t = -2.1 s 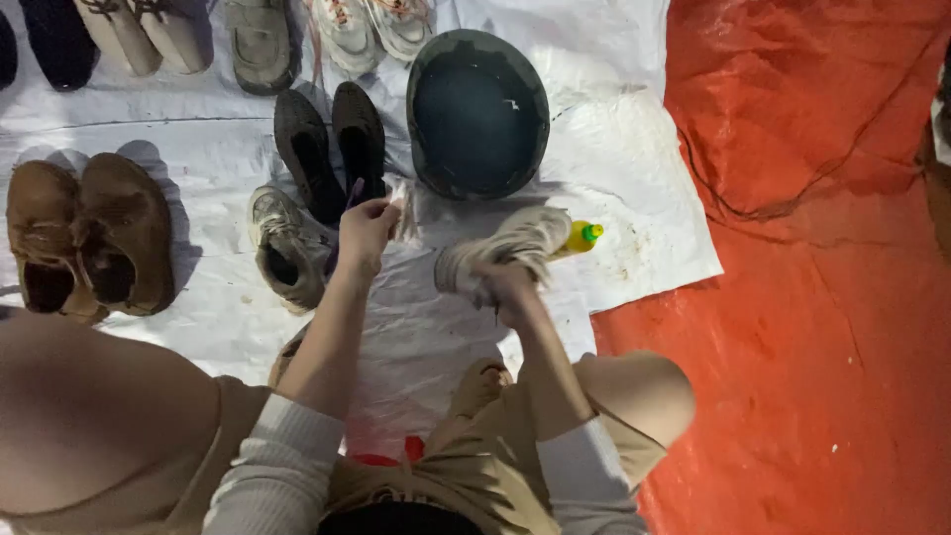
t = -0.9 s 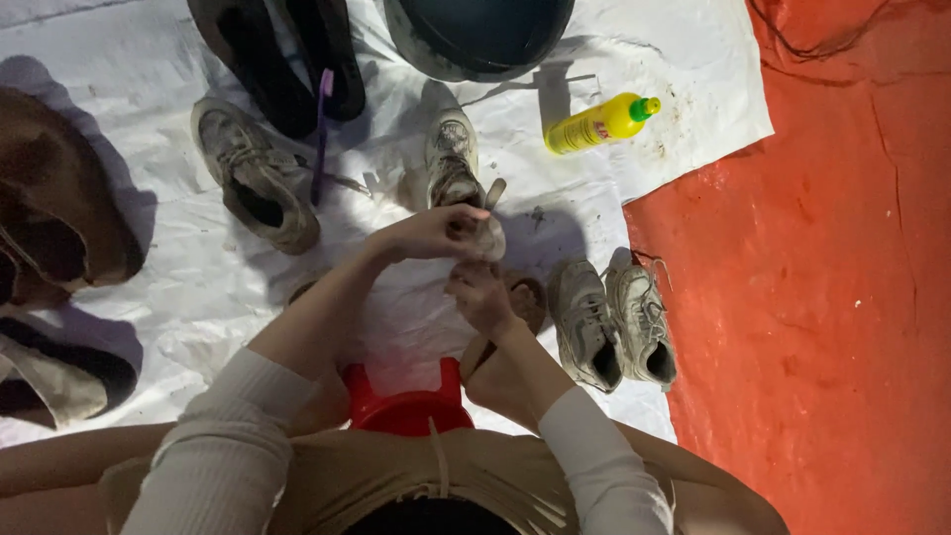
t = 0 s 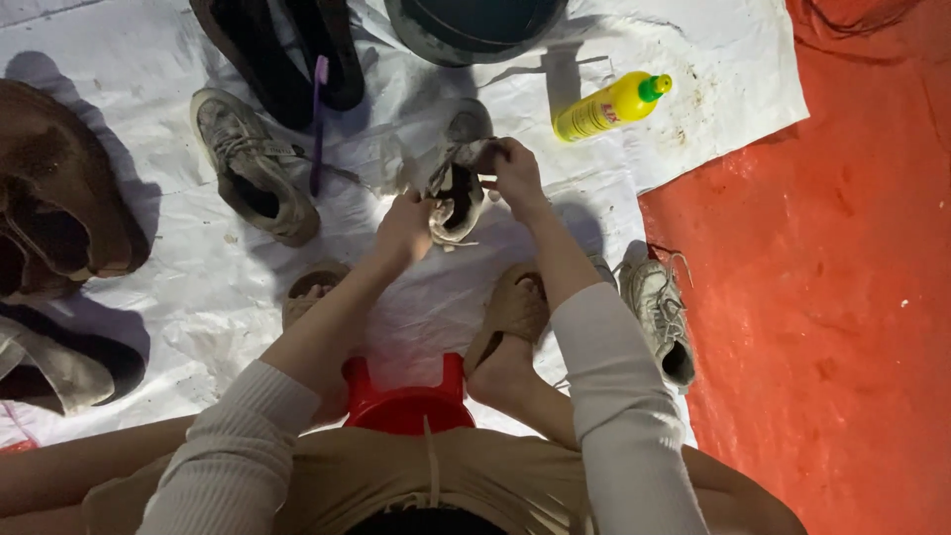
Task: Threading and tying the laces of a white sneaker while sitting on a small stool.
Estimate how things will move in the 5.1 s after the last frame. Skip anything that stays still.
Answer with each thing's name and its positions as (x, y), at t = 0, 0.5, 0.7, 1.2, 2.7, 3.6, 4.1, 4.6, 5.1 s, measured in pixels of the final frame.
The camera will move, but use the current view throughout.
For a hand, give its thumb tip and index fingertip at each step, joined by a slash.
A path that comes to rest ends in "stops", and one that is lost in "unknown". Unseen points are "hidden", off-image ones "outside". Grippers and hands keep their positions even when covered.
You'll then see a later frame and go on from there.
dirty white lace-up sneaker: (459, 175) (473, 169) (474, 182) (477, 184) (439, 193) (433, 176) stops
crumpled white wipe: (455, 191) (459, 192) (461, 193) (377, 144) stops
left hand: (422, 223)/(435, 212) (460, 226)/(463, 235) (451, 194)/(458, 186) (488, 153)/(490, 140) (427, 213)/(426, 192) (415, 187)/(405, 171) (416, 190)/(405, 174) (415, 203)/(398, 180) (415, 192)/(411, 165)
right hand: (495, 154)/(486, 144) (508, 124)/(506, 123) (508, 138)/(510, 135) (497, 179)/(526, 144) (448, 215)/(464, 201) (442, 230)/(454, 205) (405, 371)/(413, 364) (458, 343)/(455, 328) (513, 319)/(515, 322)

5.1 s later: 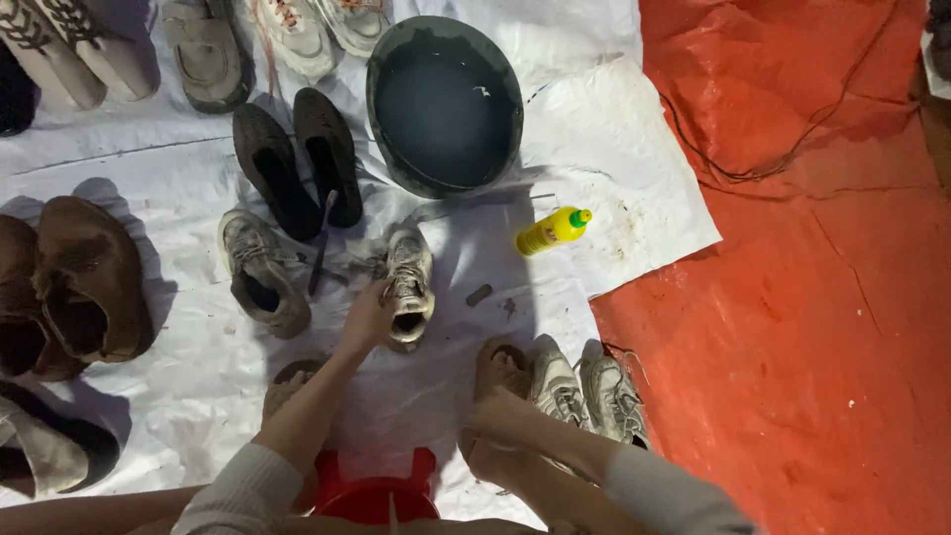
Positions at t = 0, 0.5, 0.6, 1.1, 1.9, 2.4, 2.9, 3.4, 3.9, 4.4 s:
left hand: (396, 298)/(394, 276) (386, 303)/(390, 283) (384, 306)/(390, 285) (394, 299)/(381, 279) (378, 289)/(379, 296) (394, 287)/(378, 304) (368, 289)/(359, 296) (383, 309)/(379, 308) (362, 280)/(351, 295) (411, 282)/(404, 283)
right hand: (480, 415)/(482, 418) (389, 364)/(393, 339) (389, 361)/(392, 333) (392, 366)/(393, 332) (402, 305)/(403, 297) (400, 323)/(407, 311) (409, 324)/(409, 310) (444, 270)/(428, 267) (413, 322)/(403, 318) (405, 292)/(397, 252)

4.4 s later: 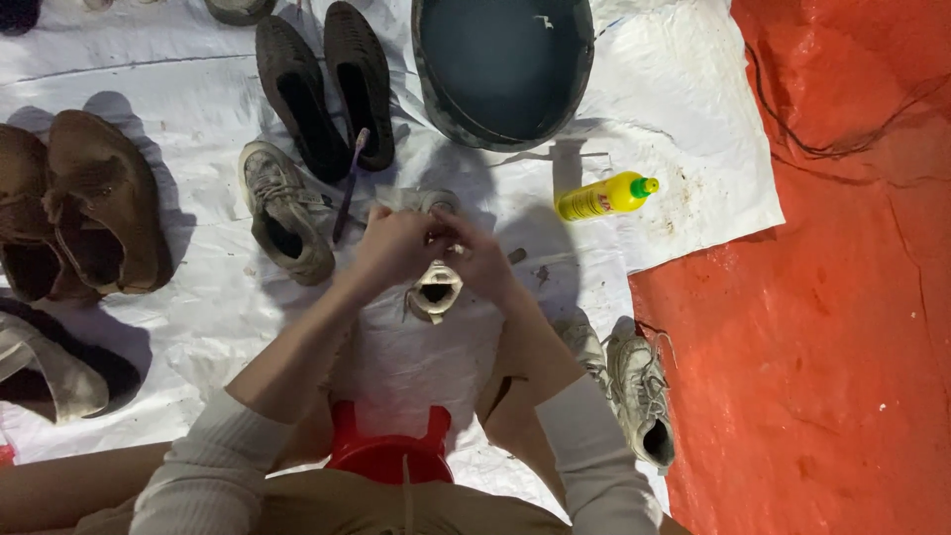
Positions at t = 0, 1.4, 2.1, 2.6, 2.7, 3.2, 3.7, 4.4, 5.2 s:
left hand: (447, 239)/(438, 239) (336, 284)/(338, 299) (416, 270)/(412, 270) (429, 287)/(430, 279) (424, 284)/(426, 288) (405, 247)/(399, 261) (394, 258)/(391, 257) (411, 224)/(393, 213) (448, 283)/(437, 285)
right hand: (439, 249)/(435, 204) (422, 282)/(447, 288) (426, 267)/(434, 274) (436, 279)/(441, 281) (424, 280)/(436, 276) (444, 301)/(447, 298) (477, 340)/(474, 339) (405, 218)/(401, 190) (387, 202)/(396, 197)

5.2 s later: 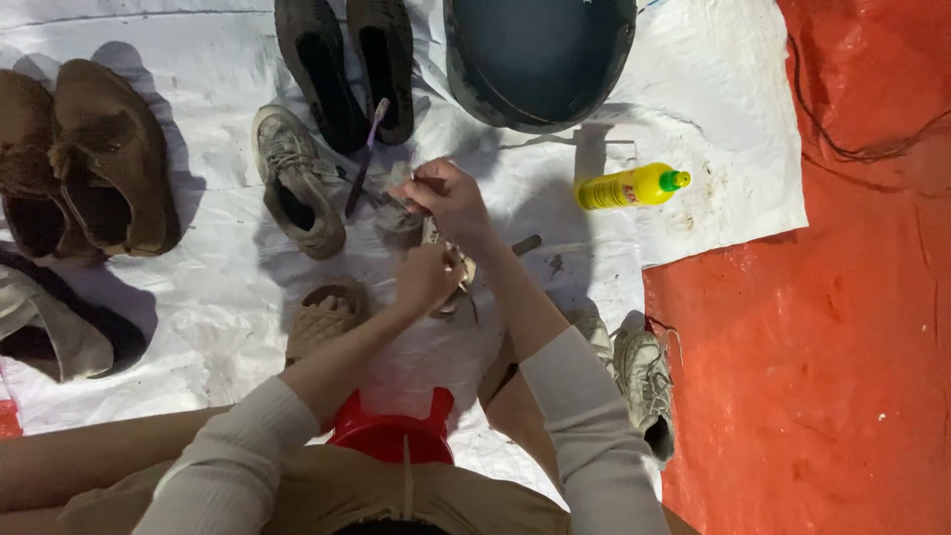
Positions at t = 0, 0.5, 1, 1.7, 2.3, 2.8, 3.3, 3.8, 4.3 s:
left hand: (459, 265)/(448, 266) (382, 270)/(369, 278) (435, 231)/(436, 243) (431, 250)/(432, 252) (428, 247)/(428, 244) (434, 253)/(428, 241) (428, 246)/(426, 243) (375, 224)/(373, 224) (318, 200)/(319, 189)
right hand: (404, 179)/(414, 174) (406, 191)/(411, 182) (444, 230)/(446, 226) (444, 243)/(444, 242) (440, 246)/(440, 240) (443, 254)/(440, 246) (440, 253)/(443, 239) (446, 280)/(470, 254) (445, 277)/(474, 250)

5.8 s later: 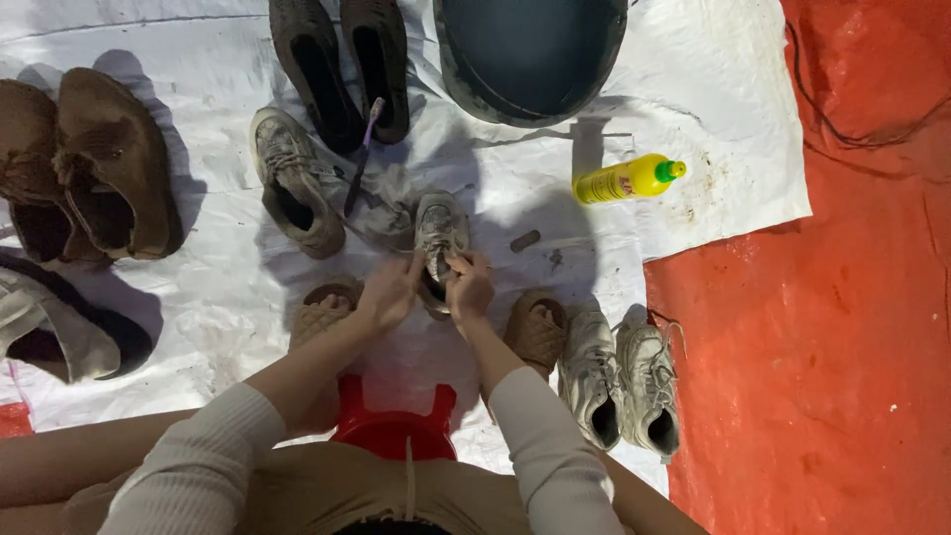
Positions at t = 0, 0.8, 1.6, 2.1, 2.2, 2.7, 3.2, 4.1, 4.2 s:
dirty white lace-up sneaker: (441, 250) (446, 246) (446, 251) (448, 252) (448, 253) (456, 259) stops
left hand: (419, 281)/(425, 257) (430, 287)/(428, 289) (427, 272)/(427, 266) (439, 284)/(436, 270) (440, 286)/(437, 273) (434, 268)/(433, 260) (426, 257)/(423, 262) (439, 263)/(429, 278) (426, 275)/(420, 282)
right hand: (452, 267)/(452, 261) (440, 276)/(447, 267) (435, 297)/(442, 293) (456, 292)/(460, 272) (463, 287)/(470, 268) (473, 285)/(469, 276) (470, 291)/(465, 276) (403, 301)/(404, 293) (411, 302)/(411, 298)

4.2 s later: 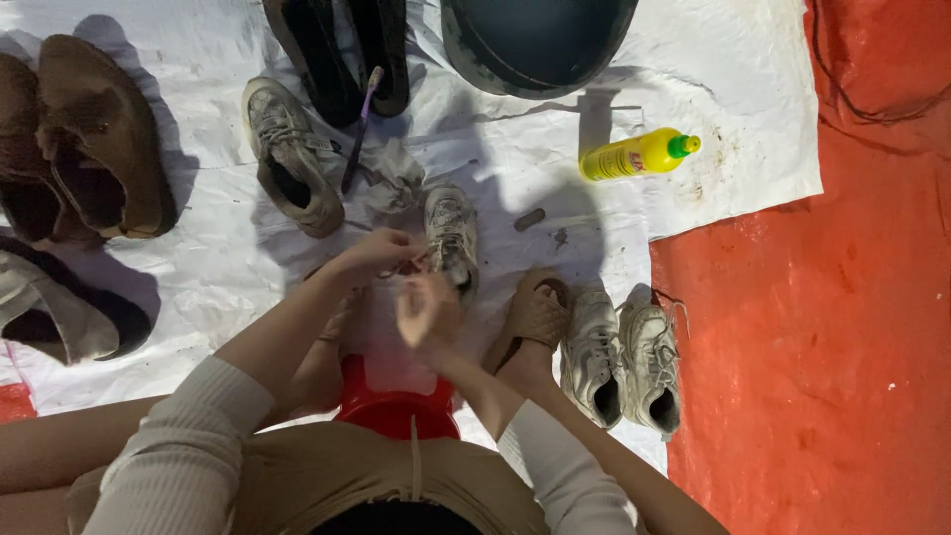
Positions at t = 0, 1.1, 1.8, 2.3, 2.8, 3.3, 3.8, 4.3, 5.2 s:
left hand: (425, 255)/(418, 262) (432, 259)/(429, 253) (438, 264)/(427, 254) (443, 265)/(432, 265) (428, 259)/(423, 271) (438, 253)/(433, 250) (433, 241)/(430, 237) stops
right hand: (409, 283)/(409, 279) (451, 264)/(456, 264) (459, 249)/(467, 249) (474, 248)/(477, 251) (464, 252)/(461, 252) (442, 251)/(450, 245) (454, 237)/(451, 240) stops

